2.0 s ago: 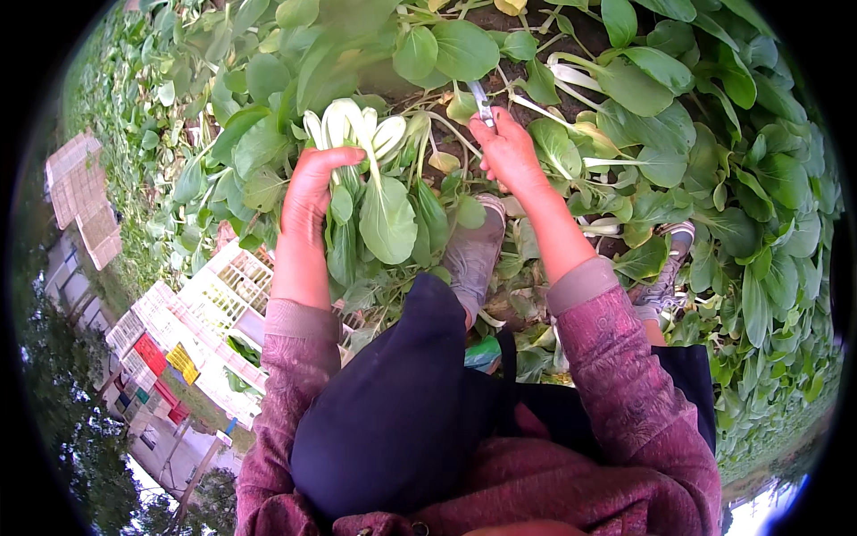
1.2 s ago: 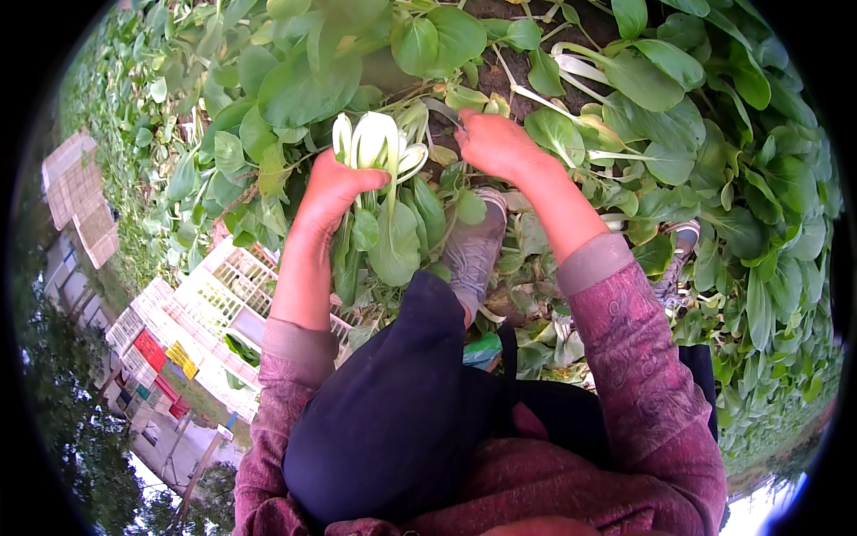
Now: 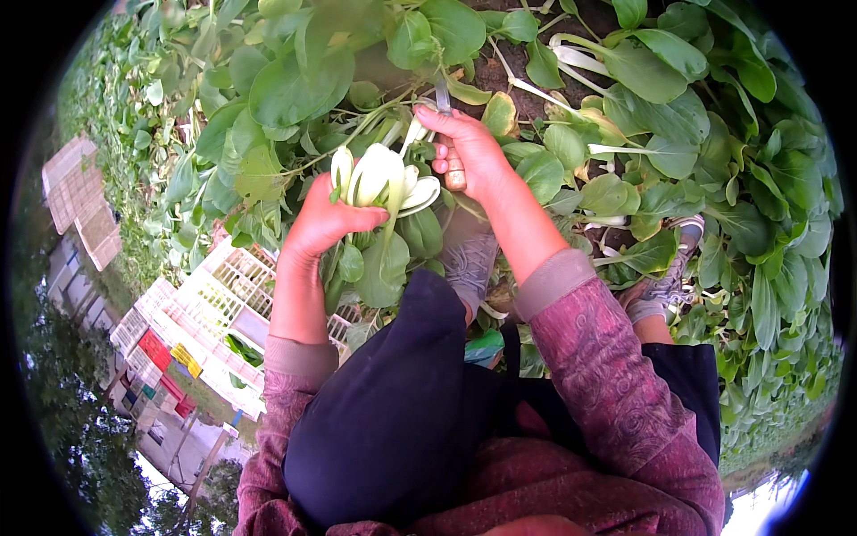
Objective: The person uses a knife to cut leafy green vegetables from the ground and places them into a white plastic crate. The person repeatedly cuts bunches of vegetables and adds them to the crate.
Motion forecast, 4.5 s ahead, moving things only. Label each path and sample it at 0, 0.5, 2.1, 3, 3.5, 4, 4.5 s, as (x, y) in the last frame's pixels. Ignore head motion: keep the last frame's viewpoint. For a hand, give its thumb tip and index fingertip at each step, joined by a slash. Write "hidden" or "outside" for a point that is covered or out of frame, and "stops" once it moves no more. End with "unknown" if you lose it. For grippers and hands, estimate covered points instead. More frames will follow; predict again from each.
small curved knife: (443, 105) (590, 89) (428, 109) (516, 89) (430, 117) (442, 112) (458, 105)
large bunch of bok choy: (378, 208) (326, 205) (366, 206) (348, 179) (349, 188) (347, 194) (344, 225)
left hand: (380, 216)/(379, 173) (316, 223)/(326, 114) (377, 218)/(374, 159) (359, 188)/(352, 139) (356, 193)/(352, 155) (353, 200)/(345, 161) (349, 235)/(353, 162)
right hand: (421, 113)/(425, 114) (531, 128)/(534, 97) (431, 127)/(446, 122) (497, 94)/(497, 102) (438, 145)/(452, 135) (440, 144)/(443, 134) (427, 128)/(430, 108)

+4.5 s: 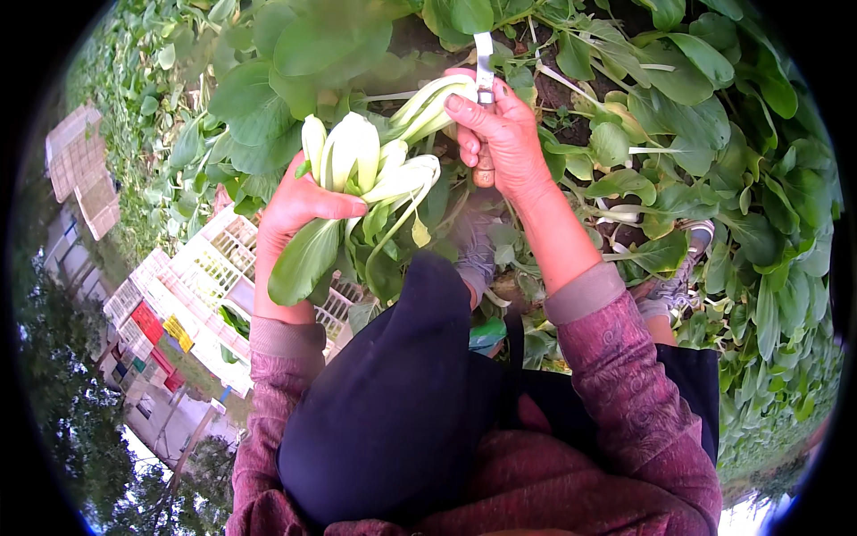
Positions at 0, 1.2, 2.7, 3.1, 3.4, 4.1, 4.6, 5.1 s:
small curved knife: (485, 83) (506, 81) (439, 20) (450, 20) (443, 11) (539, 32) (568, 56) (520, 6)
large bunch of bok choy: (356, 194) (387, 156) (343, 57) (350, 78) (354, 80) (356, 176) (410, 149) (390, 126)
left hand: (361, 204)/(370, 131) (397, 161)/(389, 111) (345, 60)/(338, 34) (355, 79)/(348, 58) (357, 82)/(349, 62) (335, 185)/(351, 100) (383, 138)/(395, 85) (346, 117)/(385, 59)
right hand: (453, 101)/(454, 84) (494, 153)/(501, 150) (435, 36)/(450, 35) (448, 39)/(463, 34) (442, 33)/(454, 30) (475, 71)/(495, 32) (510, 87)/(512, 64) (482, 16)/(479, 37)

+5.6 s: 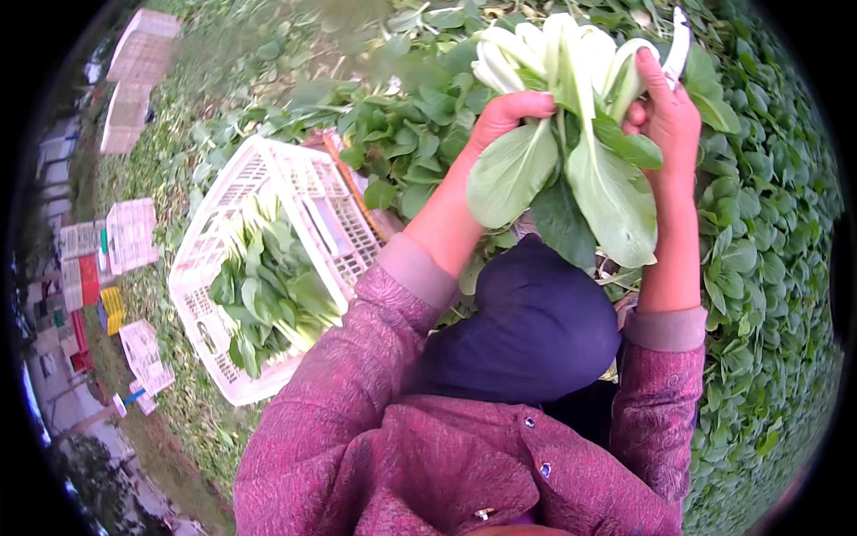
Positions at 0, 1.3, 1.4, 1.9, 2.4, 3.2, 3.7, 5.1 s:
small curved knife: (675, 59) (661, 248) (644, 237) (529, 150) (493, 190) (531, 166) (475, 188) (502, 170)
large bunch of bok choy: (569, 121) (273, 277) (251, 275) (285, 251) hidden hidden hidden hidden
small bunch of bok choy: hidden hidden hidden hidden (452, 138) (452, 138) (462, 159) (500, 141)
left hand: (550, 99)/(600, 83) (240, 257)/(227, 262) (221, 258)/(210, 256) (283, 135)/(289, 111) (453, 188)/(451, 178) (448, 200)/(435, 181) (435, 201)/(433, 187) (445, 197)/(443, 179)
right hand: (640, 52)/(631, 74) (650, 261)/(656, 265) (629, 251)/(637, 254) (514, 173)/(522, 171) (487, 203)/(492, 203) (505, 174)/(510, 176) (481, 202)/(487, 204) (492, 183)/(491, 183)

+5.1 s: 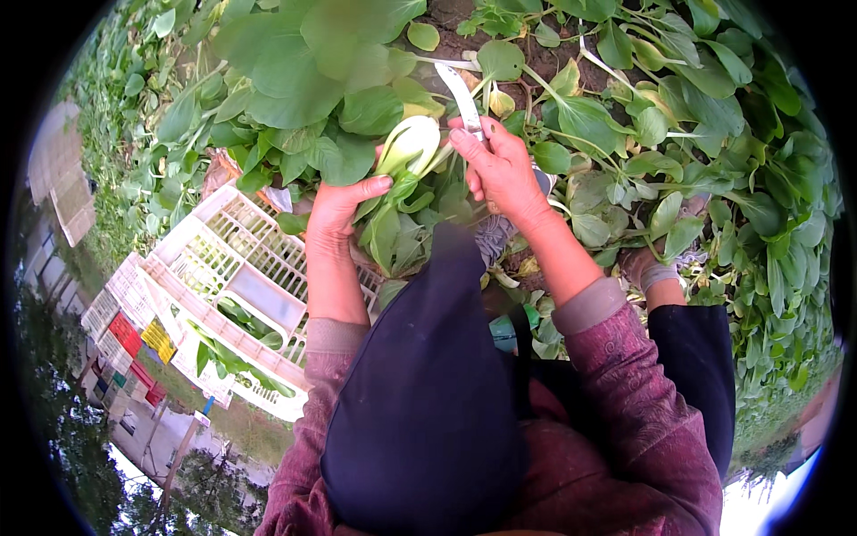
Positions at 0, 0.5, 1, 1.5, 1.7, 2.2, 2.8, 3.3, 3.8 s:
small curved knife: (466, 107) (526, 68) (589, 76) (413, 42) (375, 50) (384, 45) (387, 69) (442, 43) (495, 51)
small bunch of bok choy: (400, 174) (747, 180) (424, 92) (272, 67) (265, 83) (248, 101) (239, 108) (179, 138) (204, 129)
left hand: (388, 182)/(380, 145) (488, 163)/(490, 119) (443, 103)/(435, 51) (316, 60)/(312, 56) (334, 79)/(325, 69) (342, 94)/(324, 79) (323, 100)/(320, 90) (339, 155)/(349, 101) (418, 161)/(420, 82)
right hand: (453, 139)/(455, 129) (500, 119)/(504, 87) (566, 114)/(585, 113) (413, 80)/(426, 60) (385, 76)/(401, 68) (398, 63)/(412, 57) (394, 78)/(406, 71) (404, 79)/(417, 61) (448, 109)/(450, 80)

